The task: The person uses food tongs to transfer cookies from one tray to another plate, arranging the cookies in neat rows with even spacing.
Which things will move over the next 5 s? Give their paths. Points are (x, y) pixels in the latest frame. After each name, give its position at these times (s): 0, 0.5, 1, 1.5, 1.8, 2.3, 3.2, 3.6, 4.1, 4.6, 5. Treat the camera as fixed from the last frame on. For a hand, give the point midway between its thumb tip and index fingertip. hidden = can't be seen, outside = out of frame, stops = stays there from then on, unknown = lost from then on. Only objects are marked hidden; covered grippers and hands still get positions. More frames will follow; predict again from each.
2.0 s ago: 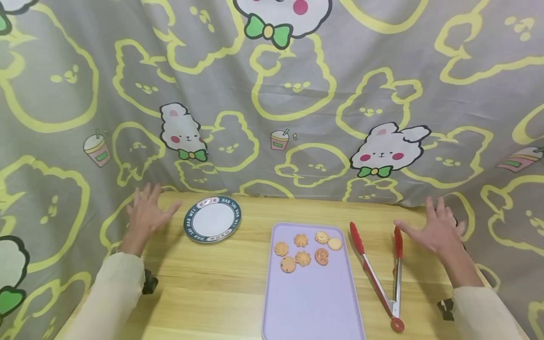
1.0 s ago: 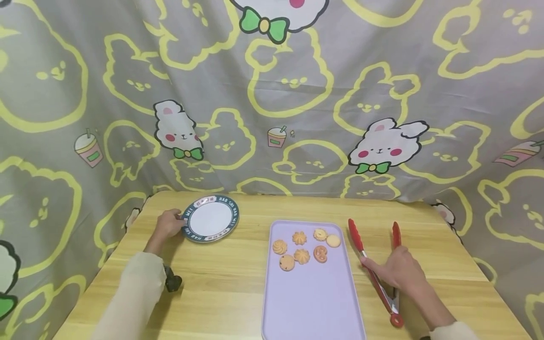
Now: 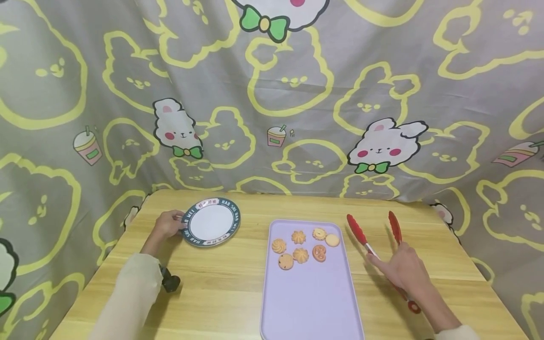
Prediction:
white plate with teal rim: (211, 222) (216, 233) (222, 249) (227, 258) stops
red-tipped metal tongs: (388, 257) (388, 241) (365, 241) (344, 243) (339, 243) (339, 242) (324, 235) (294, 236) (265, 254) (265, 256) (290, 246)
flower-shaped cookie: (298, 237) (298, 237) (298, 237) (298, 237) (298, 237) (299, 235) (285, 226) (256, 230) (229, 254) (228, 257) (228, 258)
left hand: (181, 222) (187, 232) (195, 242) (199, 251) stops
right hand: (388, 254) (385, 245) (363, 243) (340, 243) (334, 245) (331, 245) (319, 238) (288, 241) (264, 261) (262, 262) (284, 250)

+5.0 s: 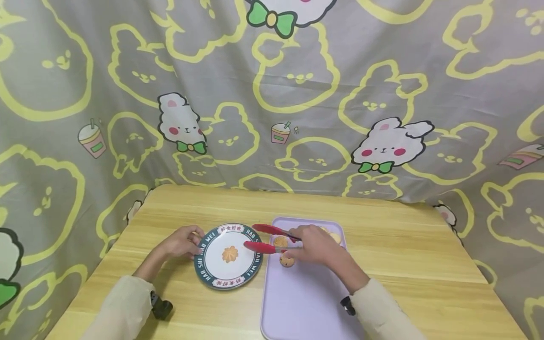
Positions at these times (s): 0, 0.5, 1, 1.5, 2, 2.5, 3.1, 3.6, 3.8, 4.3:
red-tipped metal tongs: (292, 244) (319, 247) (319, 249) (316, 241) (287, 232) (273, 237) (274, 234) (312, 232) (333, 236) (355, 241)
round ridged cookie: (280, 243) (280, 243) (280, 243) (278, 232) (250, 225) (236, 235) stops
right hand: (286, 247) (314, 255) (315, 257) (312, 248) (281, 237) (268, 241) (269, 237) (308, 235) (327, 237) (354, 250)

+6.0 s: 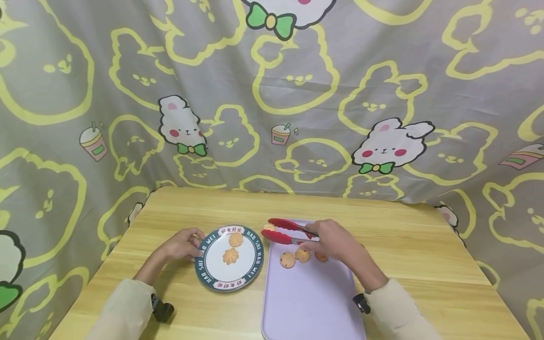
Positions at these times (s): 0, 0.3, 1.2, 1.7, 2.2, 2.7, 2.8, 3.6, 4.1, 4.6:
red-tipped metal tongs: (309, 237) (292, 245) (288, 249) (319, 253) (327, 262) (326, 262) (326, 262) (297, 259) (281, 264) (284, 264)
round smiley cookie: (269, 229) (254, 239) (246, 251) stops
chocolate chip cookie: (287, 260) (287, 260) (287, 260) (287, 260) (287, 260) (287, 259) (287, 259) (257, 256) (243, 265) (243, 268)
right hand: (304, 245) (288, 250) (283, 255) (315, 257) (322, 264) (323, 268) (323, 268) (294, 264) (279, 271) (281, 269)

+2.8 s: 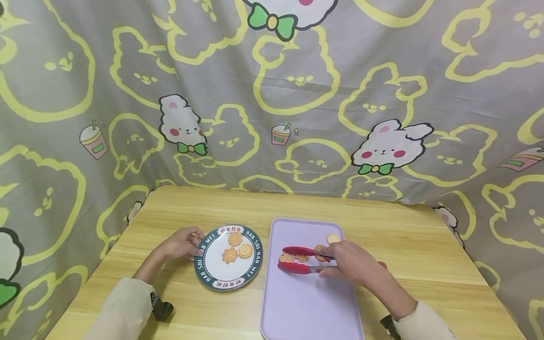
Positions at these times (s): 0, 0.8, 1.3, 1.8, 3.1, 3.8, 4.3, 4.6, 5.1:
red-tipped metal tongs: (326, 263) (296, 259) (281, 264) (283, 264) (341, 263) (337, 258) (315, 250) (291, 252) (269, 267)
chocolate chip cookie: (286, 259) (257, 256) (243, 265) stops
flower-shaped cookie: (302, 257) (302, 257) (302, 257) (302, 257) (302, 257) (296, 248) (275, 242) (250, 247) (229, 267)
right hand: (322, 268) (293, 263) (278, 271) (280, 269) (338, 269) (334, 261) (312, 254) (288, 256) (268, 272)

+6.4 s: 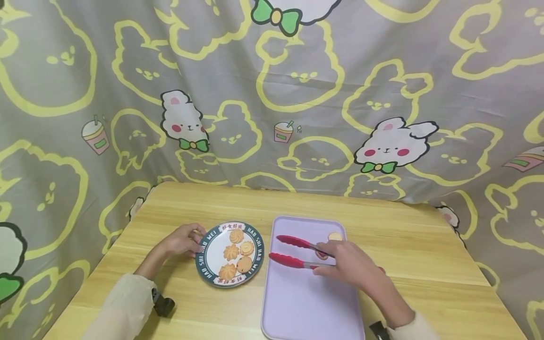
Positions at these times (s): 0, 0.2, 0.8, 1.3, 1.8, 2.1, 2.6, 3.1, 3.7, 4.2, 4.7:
red-tipped metal tongs: (318, 258) (336, 259) (357, 264) (359, 266) (350, 252) (326, 237) (277, 233) (257, 236) (265, 233) (311, 231) (357, 245)
pretzel-shaped cookie: (322, 251) (322, 251) (322, 251) (321, 250) (310, 239) (287, 227) (239, 228) (221, 234) (221, 241) stops
right hand: (315, 263) (334, 262) (356, 270) (358, 274) (348, 259) (324, 242) (273, 238) (251, 240) (260, 237) (308, 235) (355, 252)

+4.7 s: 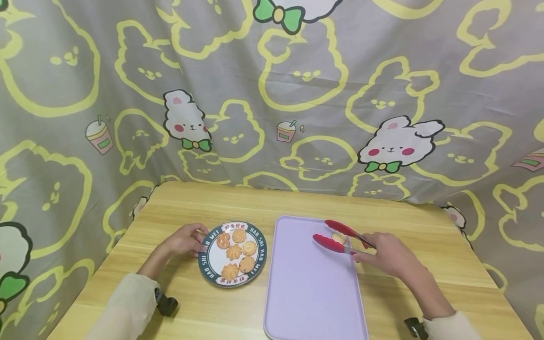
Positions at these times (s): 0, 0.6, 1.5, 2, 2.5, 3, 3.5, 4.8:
red-tipped metal tongs: (360, 246) (370, 251) (369, 251) (354, 240) (308, 236) (266, 245) (251, 257) (350, 241)
plain pale round cookie: (338, 239) (338, 239) (336, 238) (319, 228) (272, 228) (230, 241) (217, 255) (218, 259)
right hand: (359, 252) (371, 260) (371, 263) (353, 249) (304, 243) (263, 248) (247, 262) (347, 244)

